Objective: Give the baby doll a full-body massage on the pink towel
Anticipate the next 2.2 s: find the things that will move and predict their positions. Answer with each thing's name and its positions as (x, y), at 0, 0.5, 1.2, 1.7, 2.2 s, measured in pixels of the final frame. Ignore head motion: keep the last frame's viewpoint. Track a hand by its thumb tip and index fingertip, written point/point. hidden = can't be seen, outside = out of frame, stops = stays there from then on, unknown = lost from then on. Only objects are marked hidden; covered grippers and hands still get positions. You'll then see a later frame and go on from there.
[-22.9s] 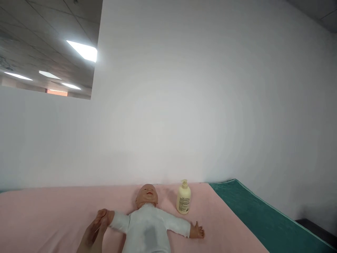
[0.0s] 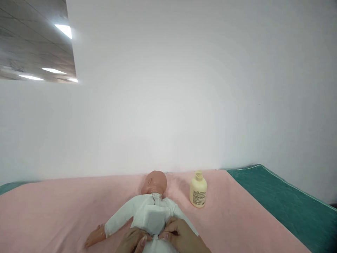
baby doll in white outfit: (154, 223) (156, 217) (153, 215) (153, 220) (152, 220)
right hand: (165, 231)/(161, 236) (166, 204)/(160, 209) (160, 206)/(156, 212) (158, 207)/(154, 210) (158, 207)/(154, 210)

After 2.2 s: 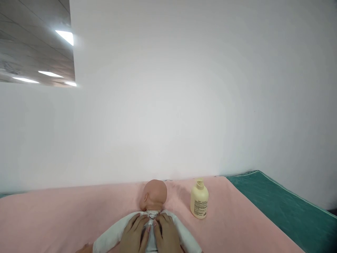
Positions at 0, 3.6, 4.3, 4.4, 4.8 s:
left hand: (149, 228)/(151, 218) (148, 232)/(146, 249) (148, 225)/(151, 226) (147, 227)/(150, 219) (147, 226)/(152, 222)
right hand: (157, 219)/(153, 223) (165, 226)/(160, 235) (159, 226)/(155, 230) (159, 225)/(154, 223) (158, 224)/(152, 227)

